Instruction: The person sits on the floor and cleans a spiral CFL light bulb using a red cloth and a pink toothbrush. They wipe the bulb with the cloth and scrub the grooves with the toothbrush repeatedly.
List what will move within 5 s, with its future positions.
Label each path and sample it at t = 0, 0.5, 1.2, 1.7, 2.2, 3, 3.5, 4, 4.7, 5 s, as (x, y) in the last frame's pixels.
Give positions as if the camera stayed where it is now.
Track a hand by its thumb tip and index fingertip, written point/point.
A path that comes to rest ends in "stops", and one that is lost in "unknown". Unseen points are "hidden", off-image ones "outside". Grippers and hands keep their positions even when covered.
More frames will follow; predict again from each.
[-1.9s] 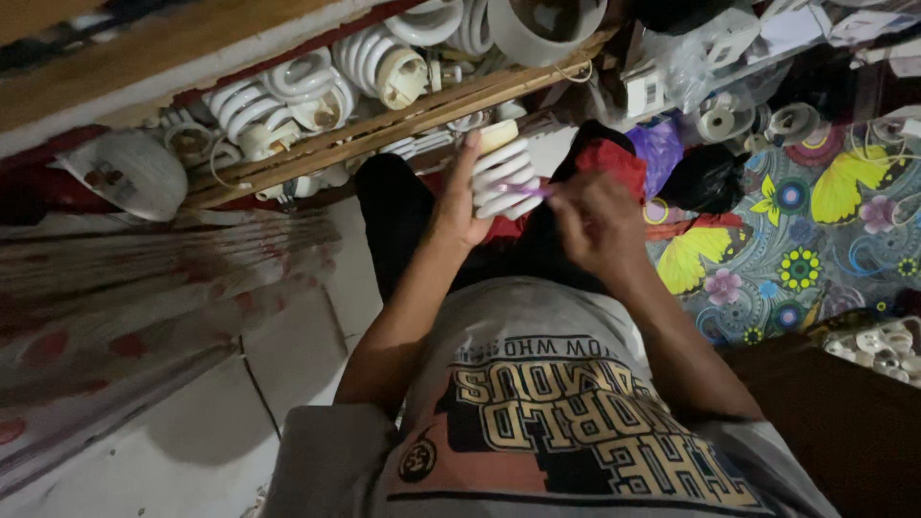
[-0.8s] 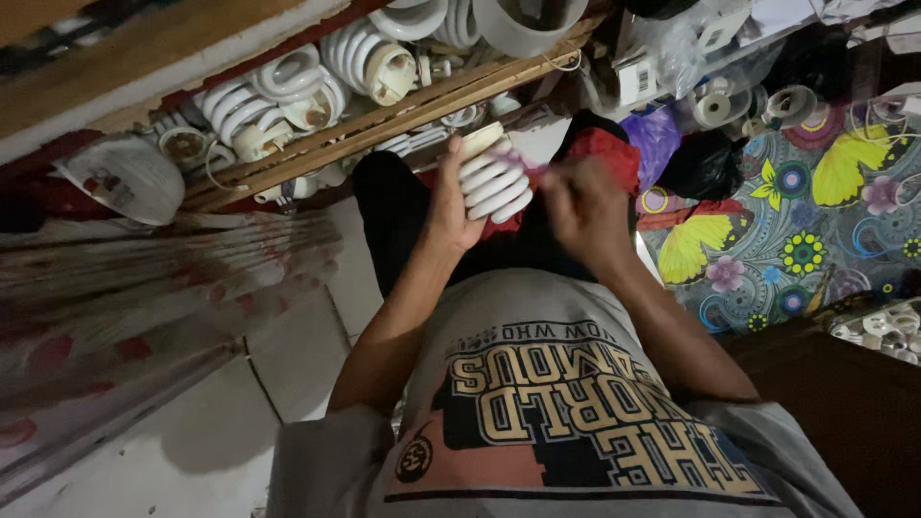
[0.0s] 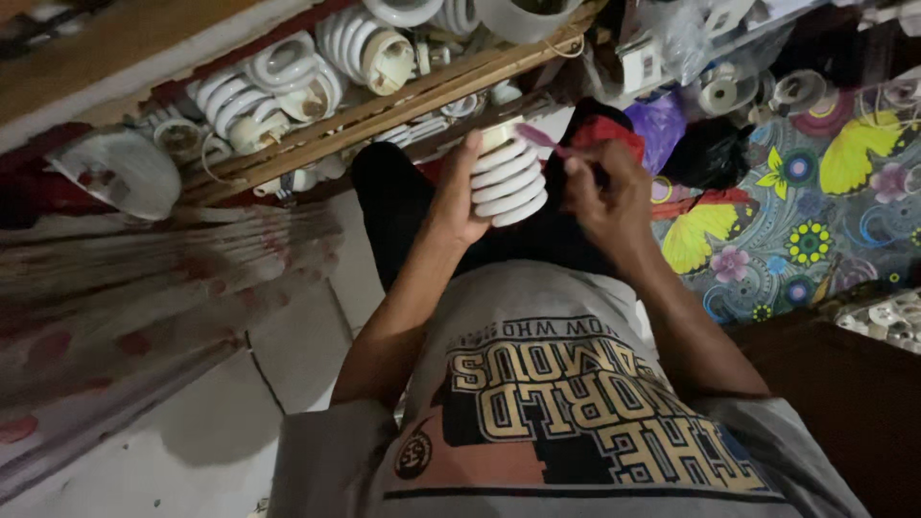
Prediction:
white spiral CFL bulb: (505, 176) (512, 176) (516, 178) (499, 174) (494, 174) (492, 176) (478, 179) (489, 176) (471, 171) (485, 172)
pink toothbrush: (558, 150) (537, 170) (570, 152) (547, 157) (516, 178) (537, 166) (540, 156) (509, 184) (546, 162) (508, 177)
left hand: (485, 134)/(475, 179) (496, 134)/(478, 174) (496, 129)/(501, 157) (477, 133)/(483, 166) (476, 119)/(498, 143) (478, 132)/(496, 145) (460, 137)/(477, 154) (474, 130)/(497, 133) (445, 112)/(455, 156) (467, 128)/(489, 132)
right hand: (573, 163)/(573, 157) (543, 178)/(546, 166) (578, 164)/(578, 160) (558, 168)/(556, 164) (529, 182)/(533, 179) (550, 165)/(561, 163) (556, 153)/(580, 152) (514, 183)/(538, 177) (560, 164)/(564, 155) (513, 176)/(533, 172)

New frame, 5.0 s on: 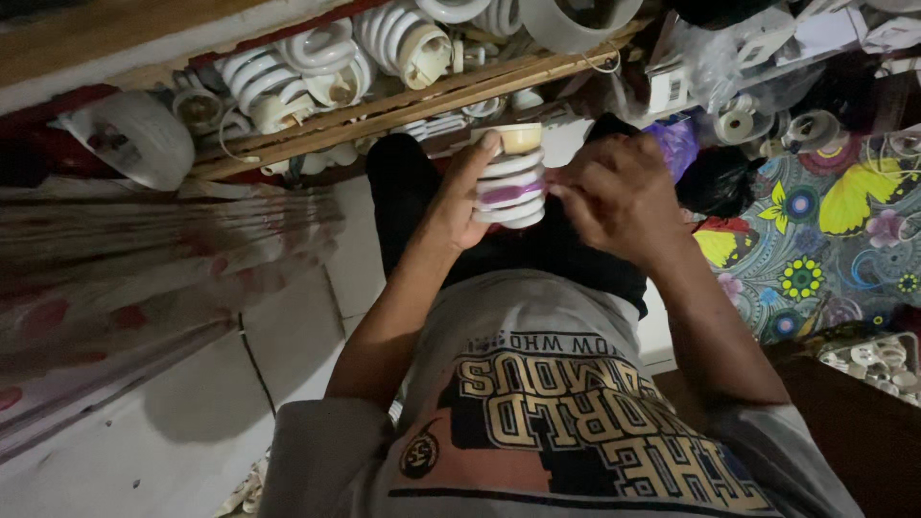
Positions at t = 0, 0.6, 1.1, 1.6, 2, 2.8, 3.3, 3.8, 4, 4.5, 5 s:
white spiral CFL bulb: (509, 178) (513, 184) (510, 178) (509, 181) (517, 189) (514, 193) (515, 193) (514, 176) (498, 150) (513, 146) (518, 136)
pink toothbrush: (535, 187) (540, 193) (579, 178) (559, 183) (540, 198) (551, 178) (563, 179) (551, 186) (599, 173) (567, 170) hidden
left hand: (497, 133)/(517, 138) (504, 144)/(519, 142) (496, 133)/(503, 161) (489, 145)/(513, 161) (503, 151)/(532, 154) (499, 140)/(530, 170) (504, 137)/(512, 186) (495, 126)/(532, 145) (466, 108)/(518, 115) (480, 102)/(506, 107) (473, 96)/(508, 101)
right hand: (541, 187)/(561, 185) (545, 193)/(559, 184) (593, 178)/(597, 169) (578, 189)/(575, 175) (546, 196)/(560, 188) (560, 178)/(558, 167) (574, 178)/(576, 174) (559, 189)/(559, 179) (610, 180)/(615, 175) (581, 187)/(570, 169) (557, 197)/(545, 190)

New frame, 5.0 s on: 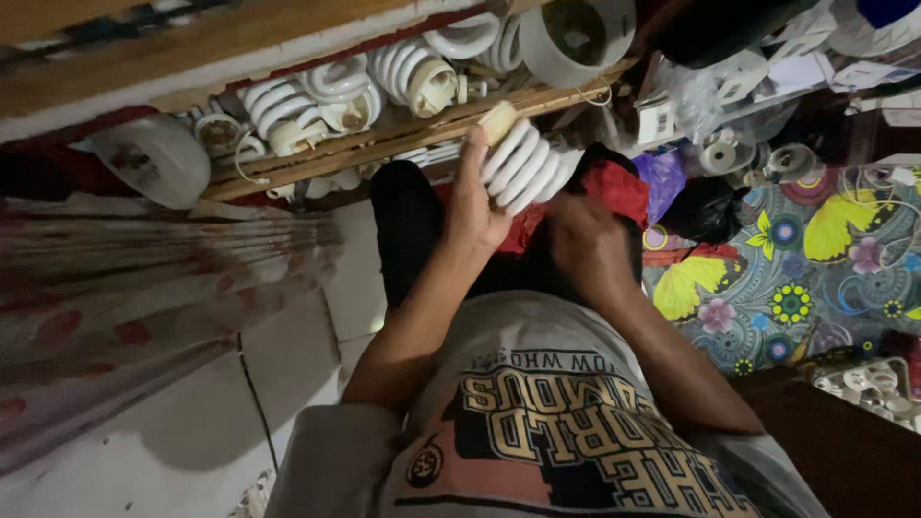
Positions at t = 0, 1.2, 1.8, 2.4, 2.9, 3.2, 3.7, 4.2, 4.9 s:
white spiral CFL bulb: (520, 160) (514, 151) (532, 147) (512, 142) (520, 140) (505, 137) (516, 144) (522, 152) (504, 140)
pink toothbrush: hidden (554, 198) (542, 206) (543, 202) (538, 206) (569, 209) (542, 196) (555, 198) (524, 210)
left hand: (479, 122)/(510, 128) (481, 108)/(506, 127) (499, 119)/(518, 120) (476, 100)/(500, 104) (498, 116)/(507, 113) (469, 101)/(493, 108) (486, 114)/(511, 112) (504, 130)/(510, 118) (472, 112)/(499, 109)
right hand: (556, 217)/(544, 211) (549, 193)/(549, 181) (543, 209)/(537, 199) (555, 213)/(550, 201) (537, 221)/(536, 208) (580, 239)/(574, 228) (541, 203)/(532, 197) (550, 198)/(548, 189) (529, 220)/(523, 217)

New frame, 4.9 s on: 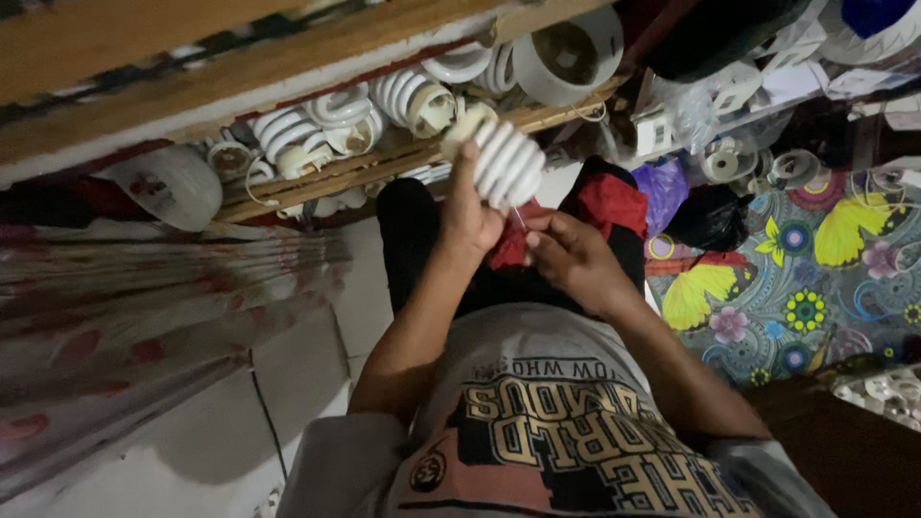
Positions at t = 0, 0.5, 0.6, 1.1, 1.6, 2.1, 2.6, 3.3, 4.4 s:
white spiral CFL bulb: (501, 160) (500, 155) (502, 158) (501, 157) (511, 164) (520, 163) (520, 168) (513, 167) (507, 157)
pink toothbrush: (522, 226) (548, 210) (541, 215) (545, 218) (567, 195) (560, 206) (553, 215) (530, 226) (549, 219)
left hand: (469, 135)/(496, 131) (469, 126)/(493, 121) (467, 125)/(500, 123) (472, 122)/(498, 128) (502, 144)/(515, 139) (512, 141)/(522, 131) (500, 150)/(518, 140) (495, 141)/(511, 134) (487, 133)/(497, 124)
right hand: (527, 236)/(522, 233) (557, 220)/(562, 219) (550, 229)/(547, 220) (550, 243)/(550, 228) (570, 210)/(565, 196) (547, 217)/(540, 209) (549, 220)/(548, 211) (537, 227)/(528, 222) (546, 229)/(547, 216)

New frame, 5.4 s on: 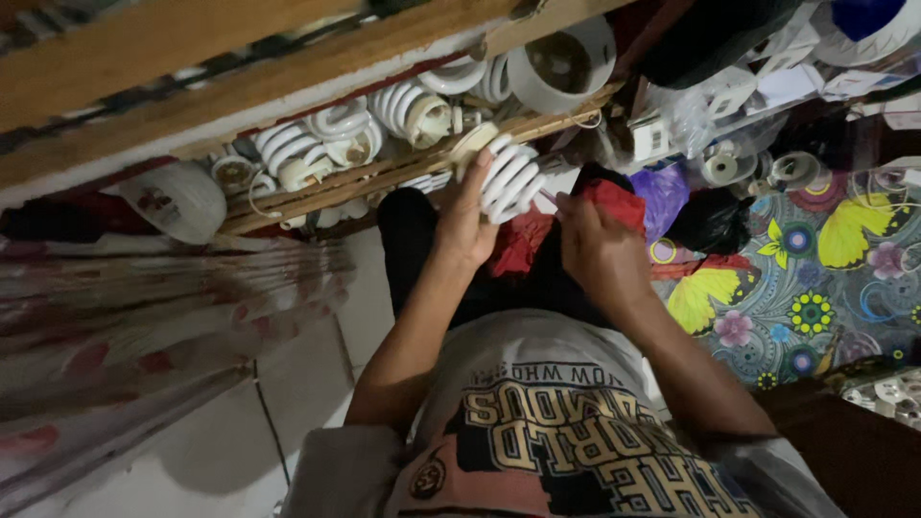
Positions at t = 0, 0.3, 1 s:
right hand: (566, 216)/(561, 205) (552, 223)/(547, 209) (549, 224)/(552, 207)

